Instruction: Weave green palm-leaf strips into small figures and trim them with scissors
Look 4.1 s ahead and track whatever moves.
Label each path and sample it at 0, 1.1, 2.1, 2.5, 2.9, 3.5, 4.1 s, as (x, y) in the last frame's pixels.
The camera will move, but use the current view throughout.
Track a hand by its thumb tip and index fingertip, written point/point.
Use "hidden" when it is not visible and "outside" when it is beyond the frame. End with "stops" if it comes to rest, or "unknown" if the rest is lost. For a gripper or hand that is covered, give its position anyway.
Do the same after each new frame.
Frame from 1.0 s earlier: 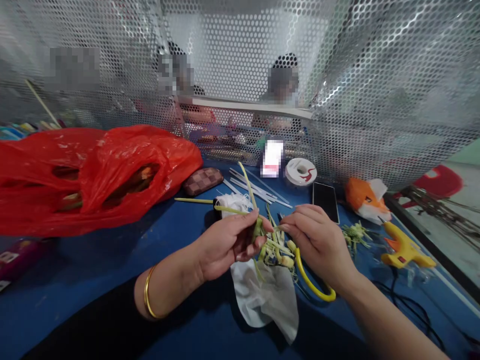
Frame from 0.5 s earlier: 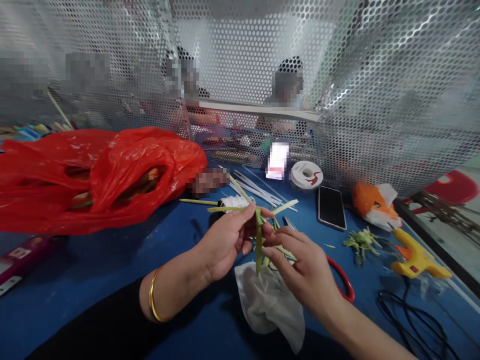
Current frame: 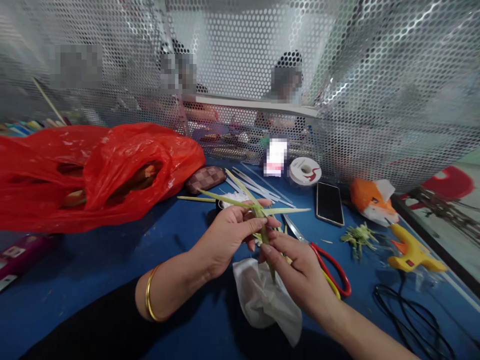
green palm-leaf weaving: (259, 213) (261, 211) (271, 232) (281, 251) (281, 250) (267, 232) (279, 244)
left hand: (272, 219)/(272, 205) (271, 218)/(272, 208) (281, 233)/(284, 234) (290, 245)/(297, 269) (296, 262)/(301, 280) (273, 217)/(280, 240) (280, 242)/(279, 240)
right hand: (264, 245)/(260, 264) (256, 257)/(253, 265) (290, 234)/(284, 238) (277, 231)/(281, 242) (279, 230)/(288, 242) (279, 233)/(282, 246) (284, 246)/(303, 264)

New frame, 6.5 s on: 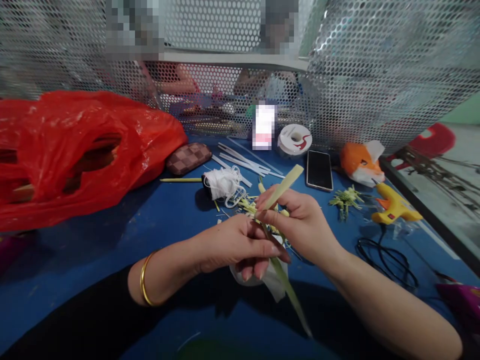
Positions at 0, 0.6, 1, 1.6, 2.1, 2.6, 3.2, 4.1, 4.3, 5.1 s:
green palm-leaf weaving: (263, 222) (259, 212) (261, 207) (266, 212) (268, 222) (267, 223) (259, 208) (251, 197) (249, 196) (263, 209)
left hand: (284, 251)/(290, 265) (262, 193)/(276, 215) (263, 201)/(264, 205) (270, 206)/(273, 220) (279, 226)/(274, 247) (282, 231)/(276, 255) (267, 208)/(270, 215) (261, 202)/(261, 200) (260, 200)/(259, 189) (272, 217)/(267, 228)
right hand: (260, 211)/(262, 219) (284, 185)/(281, 193) (267, 211)/(281, 228) (268, 197)/(267, 206) (266, 197)/(277, 207) (265, 197)/(276, 206) (284, 182)/(282, 187) (251, 218)/(267, 238) (250, 218)/(264, 239) (263, 199)/(270, 211)

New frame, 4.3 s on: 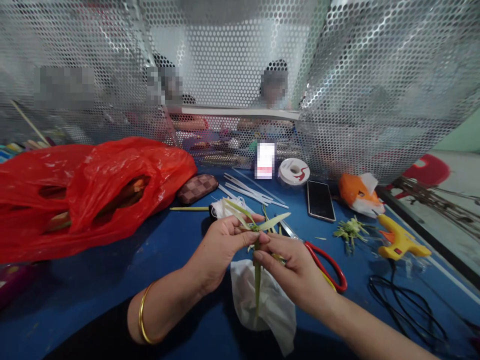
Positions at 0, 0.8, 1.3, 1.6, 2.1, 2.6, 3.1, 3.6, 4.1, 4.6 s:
green palm-leaf weaving: (256, 229) (269, 242) (273, 249) (273, 264) (268, 257) (275, 257) (263, 238) (260, 234) (266, 239) (268, 246)
left hand: (266, 233)/(264, 222) (277, 250)/(274, 261) (278, 252)/(276, 264) (278, 267)/(280, 277) (284, 275)/(285, 290) (278, 247)/(281, 262) (266, 233)/(268, 232) (261, 228)/(262, 228) (267, 233)/(268, 242) (270, 236)/(274, 249)
right hand: (257, 251)/(271, 273) (269, 232)/(275, 244) (276, 222)/(284, 242) (262, 242)/(266, 255) (264, 242)/(275, 252) (282, 223)/(279, 228) (267, 244)/(278, 256) (263, 246)/(274, 263) (270, 225)/(272, 233) (283, 214)/(287, 231)

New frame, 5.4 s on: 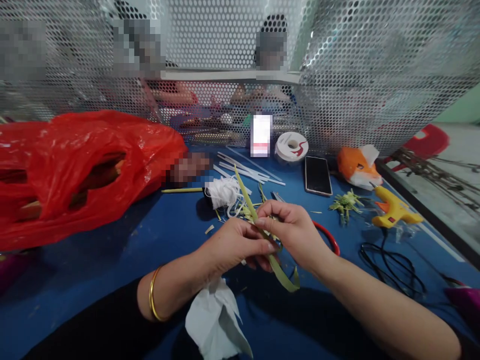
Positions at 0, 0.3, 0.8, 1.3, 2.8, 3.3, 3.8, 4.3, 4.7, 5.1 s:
green palm-leaf weaving: (264, 234) (261, 214) (251, 208) (244, 181) (251, 216) (260, 217) (272, 196) (270, 194) (261, 205) (260, 208)
left hand: (281, 247)/(279, 259) (260, 210)/(268, 214) (251, 204)/(251, 197) (229, 183)/(247, 179) (257, 213)/(250, 201) (260, 216)/(254, 207) (238, 189)/(239, 190) (253, 204)/(255, 211) (255, 204)/(256, 208) (265, 209)/(271, 204)
right hand: (256, 219)/(261, 226) (280, 192)/(276, 199) (259, 220)/(274, 239) (278, 207)/(273, 196) (244, 240)/(262, 260) (267, 213)/(258, 206) (275, 196)/(273, 199) (277, 195)/(273, 192) (271, 208)/(260, 211) (271, 210)/(260, 202)

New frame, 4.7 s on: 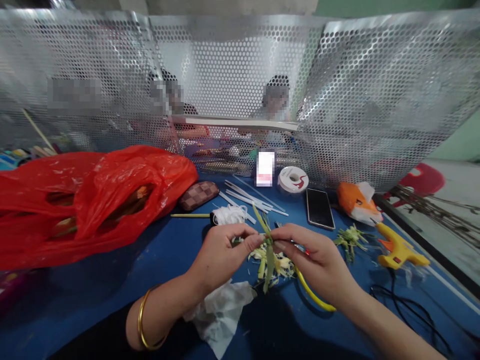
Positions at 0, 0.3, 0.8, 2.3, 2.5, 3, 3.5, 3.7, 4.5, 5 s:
green palm-leaf weaving: (269, 237) (268, 240) (263, 242) (257, 222) (247, 214) (240, 209) (247, 218) (252, 217) (254, 217) (248, 217)
left hand: (263, 236)/(263, 240) (272, 241)/(277, 236) (264, 236)/(267, 232) (262, 213)/(262, 218) (249, 201)/(252, 204) (245, 200)/(250, 201) (257, 208)/(258, 210) (256, 209)/(259, 212) (259, 208)/(263, 212) (251, 208)/(258, 209)
right hand: (278, 241)/(267, 243) (277, 243)/(267, 234) (278, 235)/(272, 234) (260, 229)/(256, 230) (255, 243)/(244, 239) (245, 253)/(235, 246) (253, 251)/(242, 251) (274, 213)/(271, 217) (266, 205)/(269, 204) (270, 224)/(255, 221)

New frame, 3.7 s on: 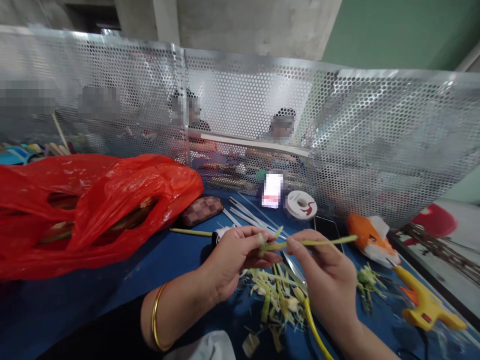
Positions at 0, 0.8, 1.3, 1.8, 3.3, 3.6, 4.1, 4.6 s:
left hand: (269, 235)/(272, 239) (272, 235)/(277, 240) (263, 234)/(271, 236) (259, 231)/(267, 233) (278, 241)/(284, 241) (276, 240)/(281, 241) (278, 241)/(285, 241) (276, 242)/(281, 239)
right hand: (291, 243)/(287, 248) (280, 233)/(282, 231) (284, 256)/(269, 250) (274, 256)/(265, 247) (277, 241)/(282, 247) (271, 239)/(278, 247) (274, 240)/(280, 240) (279, 241)/(287, 240)

